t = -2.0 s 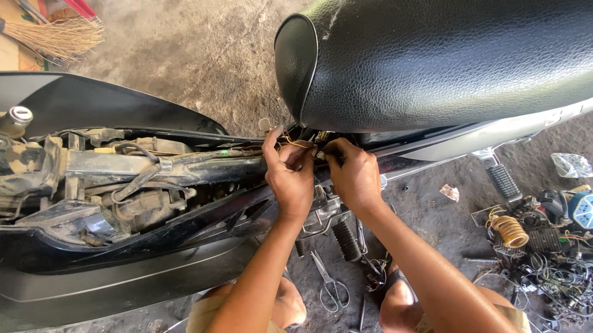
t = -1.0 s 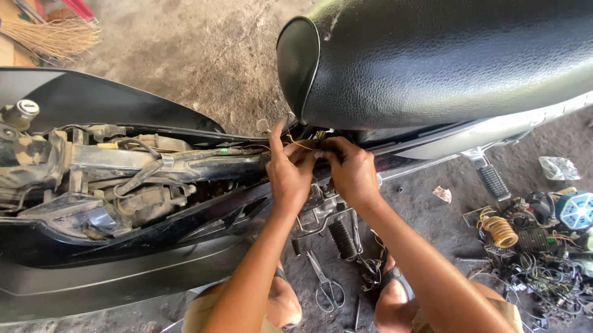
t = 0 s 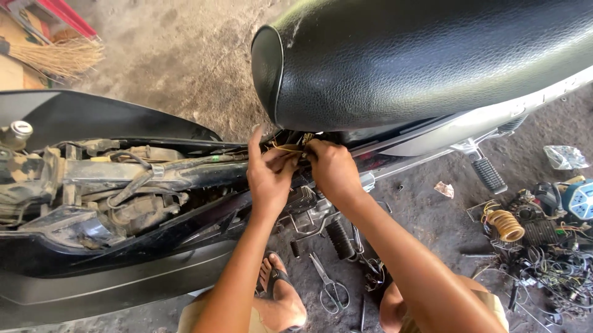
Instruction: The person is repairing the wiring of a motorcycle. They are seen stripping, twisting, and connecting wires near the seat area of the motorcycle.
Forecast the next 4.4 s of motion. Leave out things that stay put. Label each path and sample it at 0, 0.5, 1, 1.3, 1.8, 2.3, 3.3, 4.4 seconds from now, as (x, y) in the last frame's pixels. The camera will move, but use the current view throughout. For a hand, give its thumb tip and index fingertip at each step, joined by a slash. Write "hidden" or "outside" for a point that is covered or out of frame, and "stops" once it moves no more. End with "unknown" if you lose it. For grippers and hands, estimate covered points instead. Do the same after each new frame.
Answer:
bundle of yellow and black wires with white connectors: (295, 149) (285, 152) (282, 157) (284, 156) (287, 152) (293, 146) stops
left hand: (295, 159)/(264, 126) (251, 167)/(256, 161) (278, 183)/(281, 180) (276, 177)/(277, 172) (289, 175)/(290, 169) (292, 148)/(292, 146) (297, 151)/(295, 149) (298, 155)/(300, 154)
right hand: (309, 154)/(308, 145) (310, 150)/(306, 151) (307, 150)/(305, 152) (310, 150)/(307, 152) (312, 150)/(311, 149) (310, 152)/(307, 153) (309, 153)/(305, 154) (304, 158)/(303, 157)

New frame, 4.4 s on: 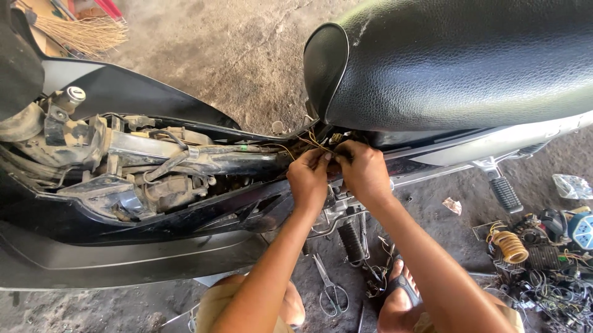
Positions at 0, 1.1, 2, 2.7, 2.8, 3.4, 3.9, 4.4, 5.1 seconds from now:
bundle of yellow and black wires with white connectors: (323, 147) (315, 150) (308, 153) (310, 156) (310, 155) (313, 150) (317, 154) stops
left hand: (328, 153)/(329, 152) (289, 151)/(287, 129) (288, 149)/(293, 144) (297, 161)/(299, 152) (297, 162)/(299, 153) (315, 157)/(310, 139) (302, 142)/(305, 141) (292, 137)/(300, 138) (295, 143)/(301, 134)
right hand: (336, 156)/(334, 155) (335, 160)/(333, 146) (318, 151)/(313, 141) (323, 147)/(319, 142) (324, 149)/(317, 143) (327, 159)/(324, 137) (329, 165)/(333, 146) (330, 164)/(333, 150) (324, 174)/(325, 161)

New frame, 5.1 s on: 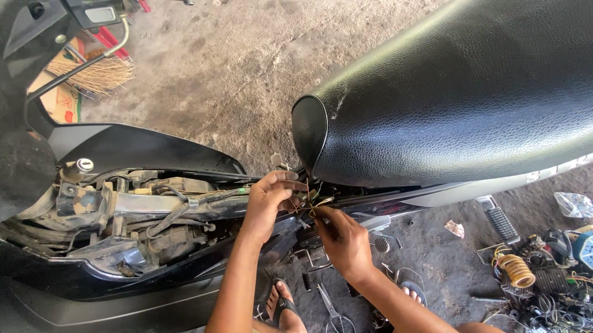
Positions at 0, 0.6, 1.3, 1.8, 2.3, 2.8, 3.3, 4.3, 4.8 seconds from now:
bundle of yellow and black wires with white connectors: (311, 199) (306, 197) (303, 192) (297, 190) (300, 189) (300, 187) (319, 188) (326, 196) (312, 197)
left hand: (289, 189)/(295, 179) (294, 184)/(295, 174) (294, 182)/(285, 168) (283, 181)/(274, 165) (288, 178)/(284, 165) (290, 177)/(286, 165) (313, 174)/(306, 162) (327, 170)/(322, 159) (307, 176)/(303, 169)
right hand: (318, 221)/(319, 209) (345, 204)/(356, 184) (353, 224)/(366, 193) (357, 220)/(369, 196) (357, 216)/(369, 195) (342, 221)/(354, 196) (327, 229)/(341, 192) (338, 233)/(343, 217) (346, 203)/(348, 190)

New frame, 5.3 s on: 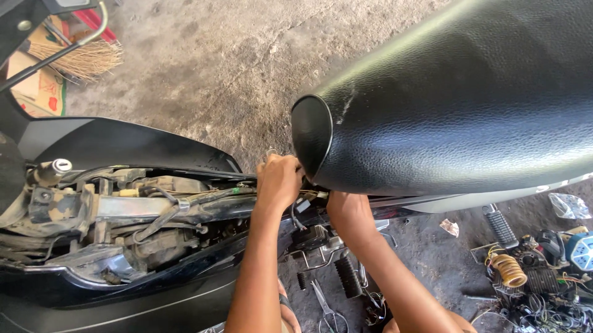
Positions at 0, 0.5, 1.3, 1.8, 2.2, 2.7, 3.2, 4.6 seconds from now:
left hand: (302, 171)/(307, 171) (305, 167)/(312, 164) (304, 163)/(305, 156) (306, 166)/(307, 161) (308, 162)/(306, 161) (308, 171)/(318, 161) (313, 173)/(314, 164) (315, 175)/(315, 169)
right hand: (339, 194)/(339, 181) (332, 185)/(333, 180) (328, 176)/(328, 171) (308, 182)/(321, 182) (334, 196)/(336, 190) (337, 189)/(338, 180) (328, 195)/(328, 188) (327, 183)/(328, 182)

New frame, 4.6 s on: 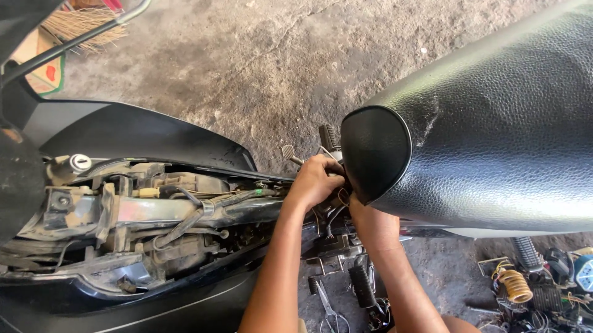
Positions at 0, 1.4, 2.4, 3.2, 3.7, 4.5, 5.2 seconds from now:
left hand: (341, 182)/(341, 175) (336, 185)/(343, 172) (325, 182)/(327, 186) (343, 177)/(344, 170) (337, 182)/(331, 162) (335, 181)/(328, 160) (338, 177)/(327, 159)
right hand: (355, 193)/(355, 191) (349, 185)/(353, 184) (348, 186)/(355, 176) (351, 189)/(350, 185) (349, 184)/(353, 170) (346, 181)/(345, 173) (351, 189)/(354, 181)

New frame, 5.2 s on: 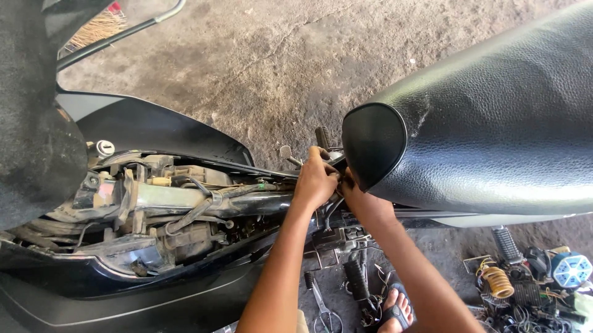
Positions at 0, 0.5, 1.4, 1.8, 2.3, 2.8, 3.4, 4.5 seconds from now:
bundle of yellow and black wires with white connectors: (341, 185) (338, 187) (333, 179) (335, 179) (334, 184) (338, 186) (335, 197) (332, 197)
left hand: (336, 174)/(325, 157) (335, 173)/(323, 156) (335, 171)/(325, 154) (336, 171)/(328, 154) (337, 170)/(326, 150) (334, 171)/(343, 164) (343, 181)/(342, 158) (342, 181)/(352, 162)
right hand: (347, 186)/(350, 179) (346, 174)/(347, 167) (345, 168)/(347, 177) (347, 171)/(348, 179) (346, 167)/(347, 174) (350, 193)/(351, 174) (347, 183)/(351, 174) (346, 192)/(347, 181)

